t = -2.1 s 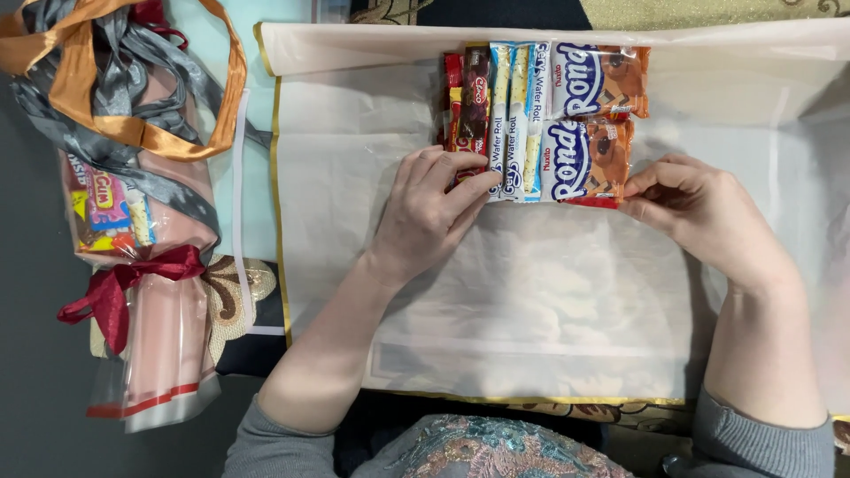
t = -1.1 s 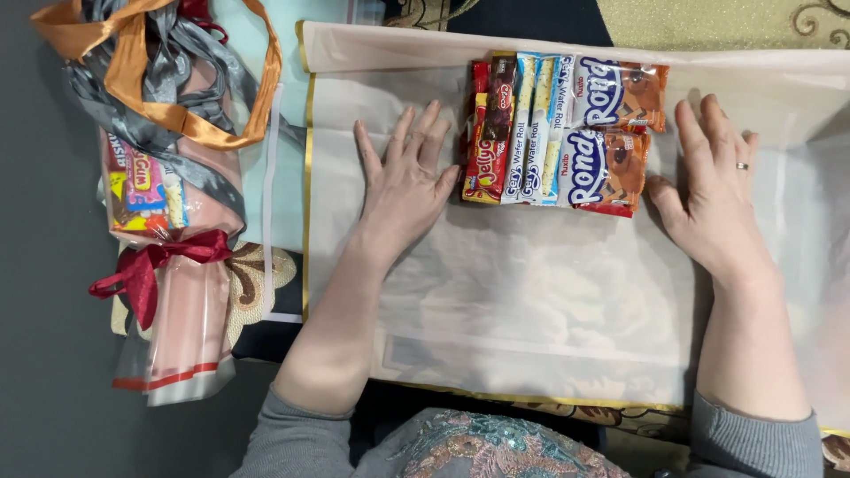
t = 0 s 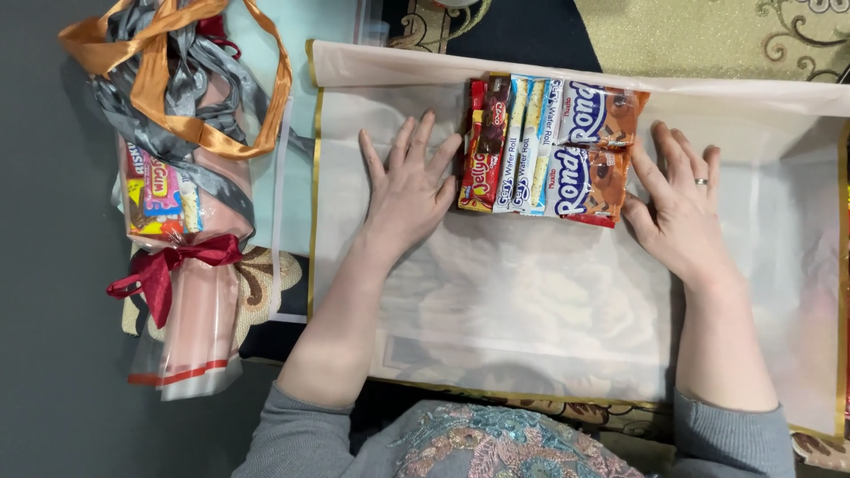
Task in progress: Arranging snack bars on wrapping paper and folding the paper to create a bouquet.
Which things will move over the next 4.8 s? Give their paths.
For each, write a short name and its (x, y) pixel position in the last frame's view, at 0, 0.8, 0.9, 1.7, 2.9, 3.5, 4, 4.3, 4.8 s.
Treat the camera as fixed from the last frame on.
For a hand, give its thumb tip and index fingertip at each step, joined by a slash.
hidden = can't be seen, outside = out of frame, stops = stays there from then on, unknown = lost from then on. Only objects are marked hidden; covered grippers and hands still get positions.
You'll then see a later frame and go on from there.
pale pink gold-edged wrapping paper: (574, 236) (569, 235) (569, 236) (572, 195) (565, 189) (559, 189) (559, 182) (556, 169) (560, 164)
left hand: (452, 175)/(459, 137) (461, 400)/(481, 329) (459, 371)/(480, 330) (298, 238)/(300, 245) (479, 276)/(452, 223) (458, 283)/(450, 232) (411, 292)/(408, 271) (400, 252)/(385, 258) (415, 217)/(386, 218)
right hand: (633, 196)/(631, 137) (567, 382)/(562, 359) (553, 384)/(560, 356) (828, 277)/(810, 281) (640, 292)/(645, 234) (693, 275)/(709, 269) (650, 300)/(646, 286) (672, 273)/(686, 280) (658, 241)/(681, 250)

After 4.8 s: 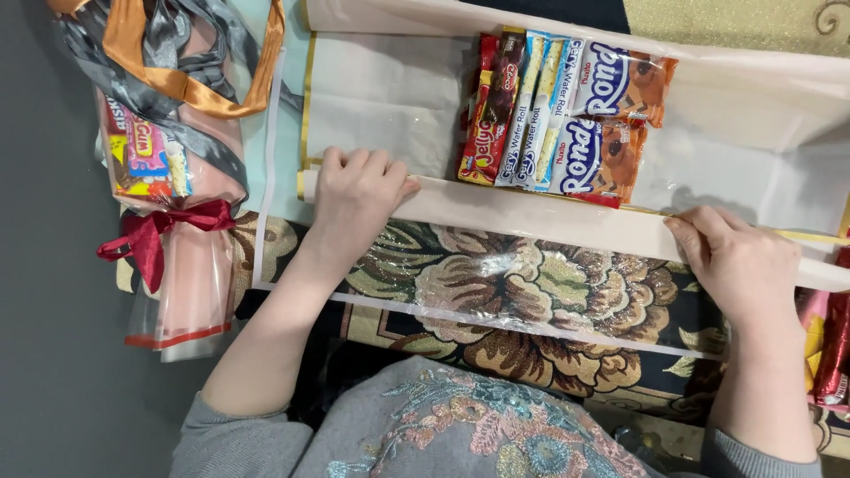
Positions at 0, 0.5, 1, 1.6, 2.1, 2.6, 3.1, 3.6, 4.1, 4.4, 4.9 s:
pale pink gold-edged wrapping paper: (579, 133) (582, 130) (586, 124) (587, 114) (587, 109) (592, 114) (592, 113) (596, 114) (594, 116) (594, 111) (586, 111)
left hand: (421, 184)/(391, 185) (464, 228)/(460, 194) (468, 195)/(459, 188) (449, 156)/(460, 170) (373, 133)/(371, 124) (561, 172)/(563, 182) (562, 173)/(561, 184) (564, 170)/(566, 184) (566, 170)/(565, 182) (564, 170)/(563, 184) (459, 173)/(464, 166)
right hand: (673, 219)/(696, 230) (653, 217)/(669, 223) (628, 219)/(636, 212) (598, 197)/(605, 185) (605, 198)/(608, 184) (615, 224)/(661, 184) (651, 238)/(694, 207) (667, 195)/(661, 207) (633, 201)/(649, 191) (625, 206)/(658, 183) (599, 200)/(617, 201)

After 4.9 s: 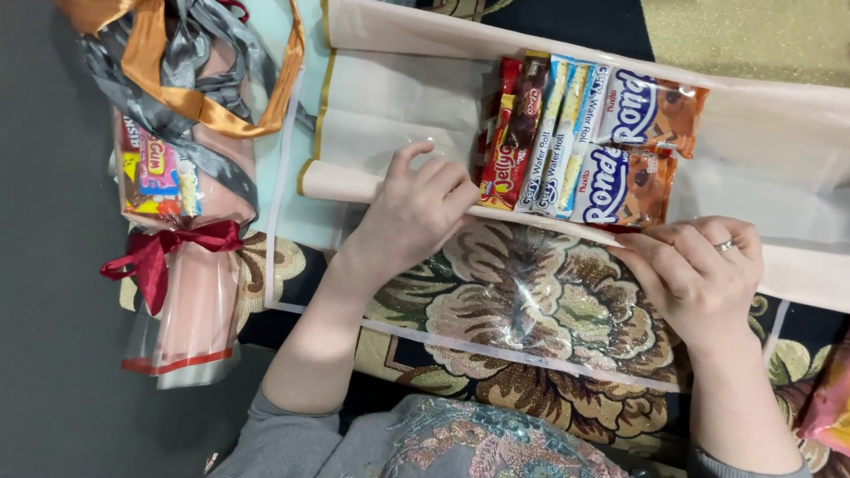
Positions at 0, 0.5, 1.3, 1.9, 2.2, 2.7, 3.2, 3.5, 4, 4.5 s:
left hand: (465, 205)/(470, 198) (467, 191)/(457, 199) (504, 204)/(485, 206) (489, 220)/(485, 210) (463, 197)/(460, 201) (494, 204)/(477, 212) (495, 200)/(476, 211) (496, 199)/(475, 211) (549, 227)/(566, 232) (589, 211)/(589, 224)
right hand: (611, 237)/(630, 239) (604, 242)/(624, 247) (613, 238)/(636, 242) (621, 224)/(626, 221) (619, 225)/(624, 222) (606, 250)/(659, 237) (595, 254)/(637, 237) (613, 237)/(640, 227) (622, 223)/(631, 220) (623, 233)/(631, 220)

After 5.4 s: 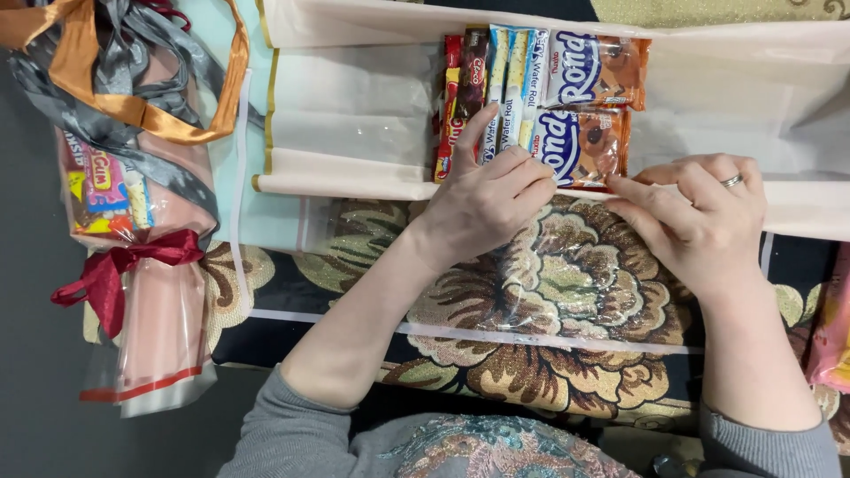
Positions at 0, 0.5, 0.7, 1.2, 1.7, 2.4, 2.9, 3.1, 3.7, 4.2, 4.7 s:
left hand: (545, 168)/(544, 187) (554, 163)/(557, 180) (558, 165)/(554, 184) (602, 163)/(597, 182) (599, 169)/(603, 178) (603, 171)/(606, 179) (605, 169)/(606, 179) (603, 169)/(608, 178) (603, 165)/(604, 175) (601, 161)/(620, 160) (602, 157)/(623, 163)
right hand: (605, 195)/(615, 177) (616, 184)/(624, 186) (617, 183)/(624, 185) (616, 193)/(619, 189) (784, 130)/(782, 117) outside outside outside outside (646, 192)/(659, 152) (656, 197)/(680, 180)

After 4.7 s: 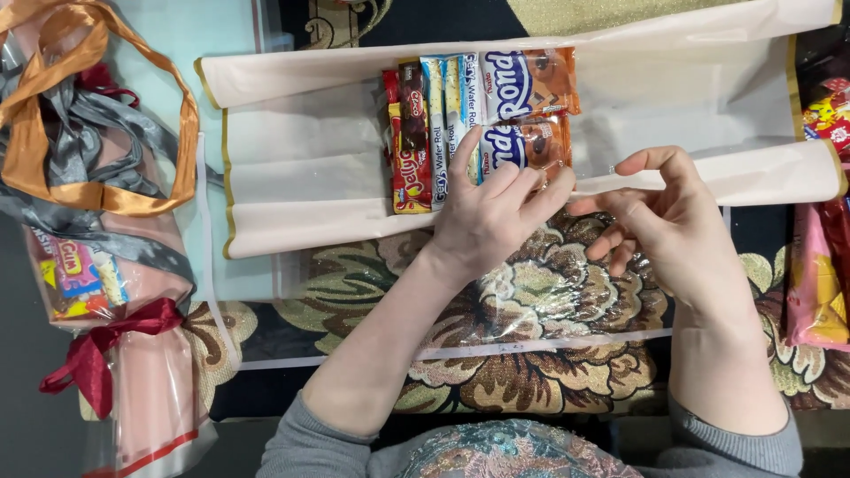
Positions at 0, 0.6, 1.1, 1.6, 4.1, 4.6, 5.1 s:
pale pink gold-edged wrapping paper: (507, 126) (507, 127) (508, 127) (506, 127) (505, 129) (501, 127) (486, 130)
left hand: (548, 166)/(568, 170) (560, 179)/(566, 182) (554, 175)/(562, 180) (545, 175)/(555, 175) (404, 212)/(400, 205) (404, 206)/(401, 200) (403, 204)/(402, 199)
right hand: (607, 195)/(626, 175) (609, 189)/(619, 164) (606, 196)/(607, 188) (563, 194)/(580, 183) unknown

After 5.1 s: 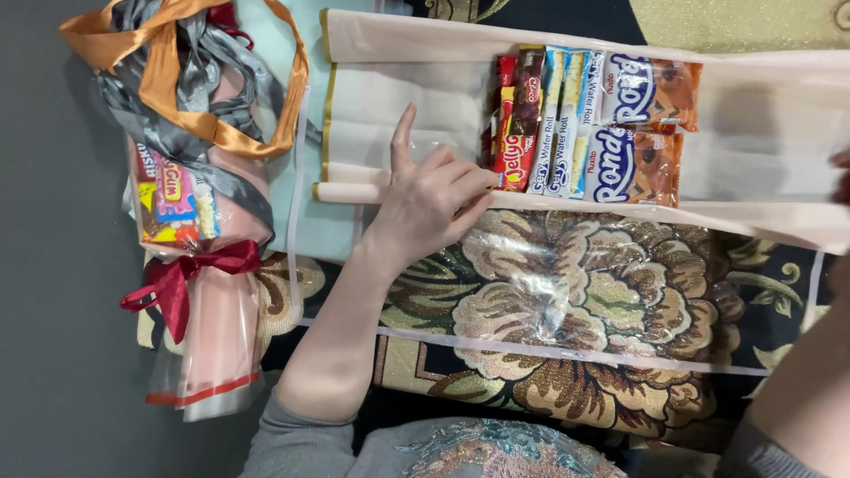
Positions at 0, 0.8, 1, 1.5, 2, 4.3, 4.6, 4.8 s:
pale pink gold-edged wrapping paper: (600, 130) (584, 129) (584, 128) (584, 128) (590, 127) (617, 127) stops
left hand: (494, 191)/(496, 185) (491, 187)/(495, 178) (490, 186)/(507, 178) (495, 193)/(502, 187) (508, 198)/(504, 187) (555, 199)/(560, 191) (559, 200)/(563, 192) (558, 197)/(566, 186)
right hand: (806, 160)/(796, 176) (536, 217)/(536, 184) (539, 205)/(540, 177) (540, 216)/(530, 203) (592, 188)/(608, 175) unknown

